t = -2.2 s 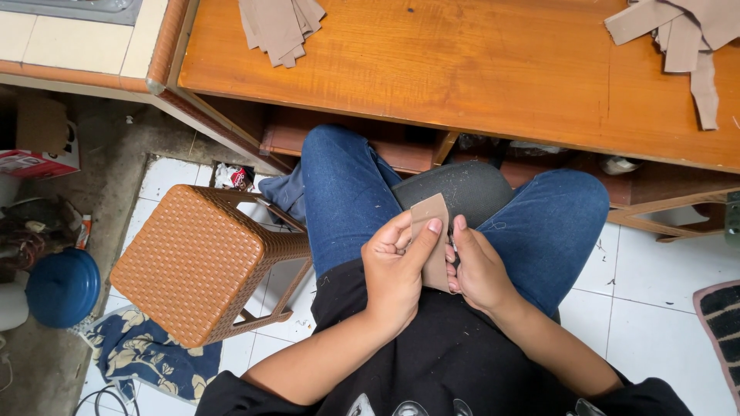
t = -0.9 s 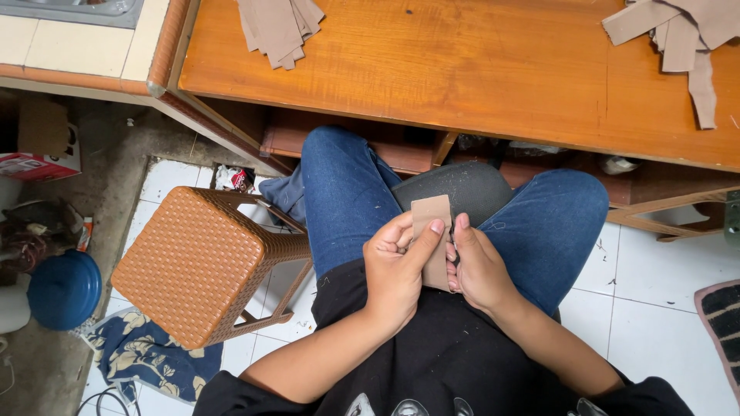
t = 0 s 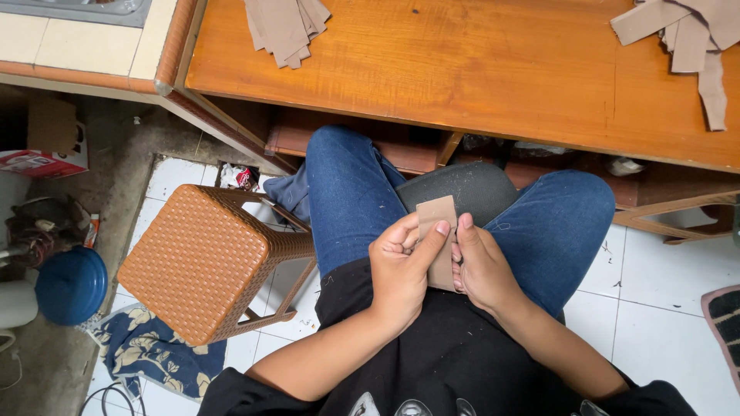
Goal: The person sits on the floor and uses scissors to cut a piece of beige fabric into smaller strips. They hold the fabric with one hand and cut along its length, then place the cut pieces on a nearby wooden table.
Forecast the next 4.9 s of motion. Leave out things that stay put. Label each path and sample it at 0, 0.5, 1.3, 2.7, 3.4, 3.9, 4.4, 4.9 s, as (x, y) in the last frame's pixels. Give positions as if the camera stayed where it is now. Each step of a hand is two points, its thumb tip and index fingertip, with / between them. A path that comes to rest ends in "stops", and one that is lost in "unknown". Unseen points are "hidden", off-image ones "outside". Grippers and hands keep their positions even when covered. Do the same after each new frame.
long beige fabric strip: (438, 233) (442, 237) (444, 239) (444, 254) (471, 214) (432, 157) (408, 104) (477, 85)
small black thread snips: (458, 246) (463, 244) (465, 244) (497, 216) (715, 188) (628, 180) (598, 179) (565, 184)
left hand: (444, 222)/(440, 208) (454, 227)/(447, 211) (459, 226)/(454, 210) (450, 237)/(438, 210) (352, 261)/(354, 241) (306, 162)/(304, 141) (270, 45)/(265, 34) (482, 177)/(490, 185)
right hand: (467, 214)/(456, 260) (471, 212)/(458, 258) (475, 211)/(462, 258) (468, 219)/(459, 213) (673, 164)/(674, 163) (593, 162)/(597, 162) (579, 156)/(578, 158) (548, 160)/(549, 166)

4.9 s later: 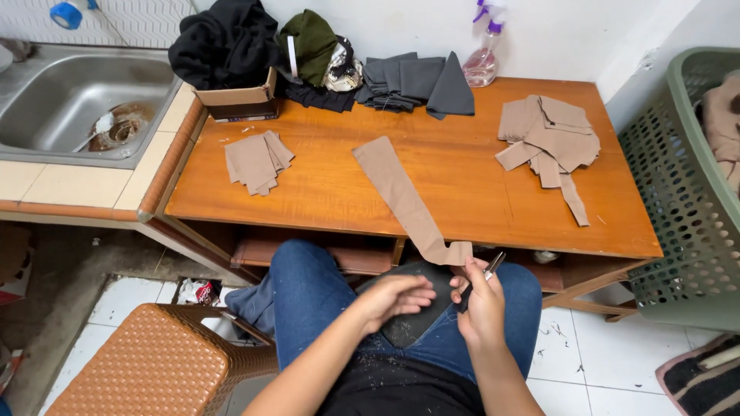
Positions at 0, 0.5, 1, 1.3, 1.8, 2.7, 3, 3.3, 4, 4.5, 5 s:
long beige fabric strip: (407, 206) (418, 237) (411, 295) (396, 306) (392, 308) (388, 300) (388, 299) (388, 298) (389, 297) stops
small black thread snips: (484, 276) (506, 284) (500, 319) (464, 357) (457, 348) (451, 336) stops
left hand: (420, 275)/(430, 281) (443, 244)/(458, 218) (445, 299)/(384, 242) (437, 315)/(365, 253) (436, 314)/(363, 253) (429, 302)/(374, 254) (429, 301)/(376, 255) (429, 300)/(376, 253) (429, 301)/(382, 255) (433, 306)/(384, 256) (435, 306)/(388, 258)
right hand: (468, 258)/(470, 263) (484, 272)/(480, 280) (480, 309)/(463, 319) (474, 327)/(442, 358) (463, 321)/(447, 364) (454, 308)/(448, 352) stops

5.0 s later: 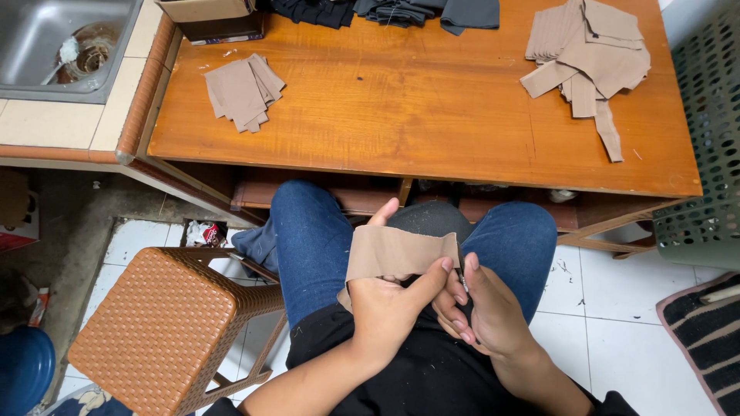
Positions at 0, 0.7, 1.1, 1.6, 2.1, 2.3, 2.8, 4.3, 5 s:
small black thread snips: (464, 284) (465, 284) (466, 281) (467, 279) (465, 279) (464, 279) (467, 279) (464, 267) (461, 267)
left hand: (445, 259)/(392, 204) (448, 263)/(394, 206) (449, 261)/(398, 205) (451, 261)/(402, 204) (450, 263)/(404, 205) (450, 263)/(402, 204) (448, 263)/(403, 205) (450, 255)/(416, 212) (446, 255)/(418, 212)
right hand: (470, 255)/(462, 304) (473, 253)/(462, 301) (474, 251)/(463, 300) (475, 249)/(465, 299) (472, 250)/(464, 299) (471, 250)/(463, 299) (470, 249)/(463, 298) (476, 240)/(457, 287) (471, 239)/(456, 287)

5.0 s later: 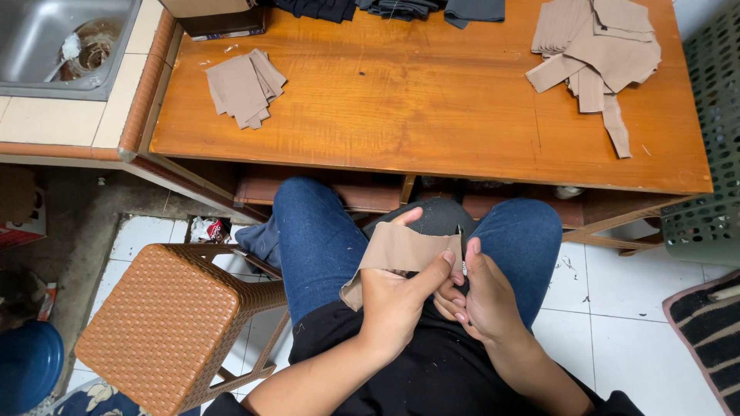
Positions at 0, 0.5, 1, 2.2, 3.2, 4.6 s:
long beige fabric strip: (405, 250) (404, 250) (405, 247) (399, 247) (347, 121) (369, 156)
small black thread snips: (464, 266) (463, 267) (463, 266) (477, 258) (435, 231) (419, 239)
left hand: (449, 254)/(420, 210) (448, 256)/(423, 214) (447, 255)/(421, 215) (417, 245)/(420, 204) (300, 33)/(296, 18) (276, 79)/(288, 36)
right hand: (475, 238)/(459, 286) (471, 240)/(460, 289) (472, 238)/(459, 290) (447, 263)/(447, 271) (414, 238)/(419, 241) (406, 252)/(412, 250)

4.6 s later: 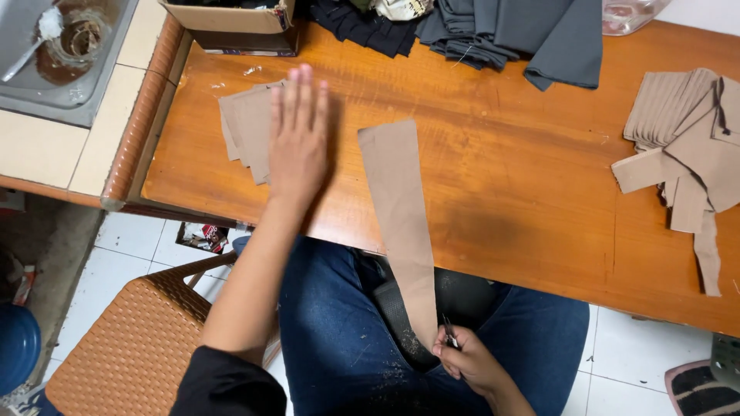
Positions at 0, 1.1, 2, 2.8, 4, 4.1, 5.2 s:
long beige fabric strip: (402, 220) (407, 223) (443, 367) outside outside outside outside
small black thread snips: (450, 336) (468, 349) outside outside outside outside outside
left hand: (310, 144)/(335, 96) (360, 113)/(370, 81) outside/(496, 411) outside outside outside outside
right hand: (432, 348)/(440, 349) (443, 354)/(447, 361) outside outside outside outside outside

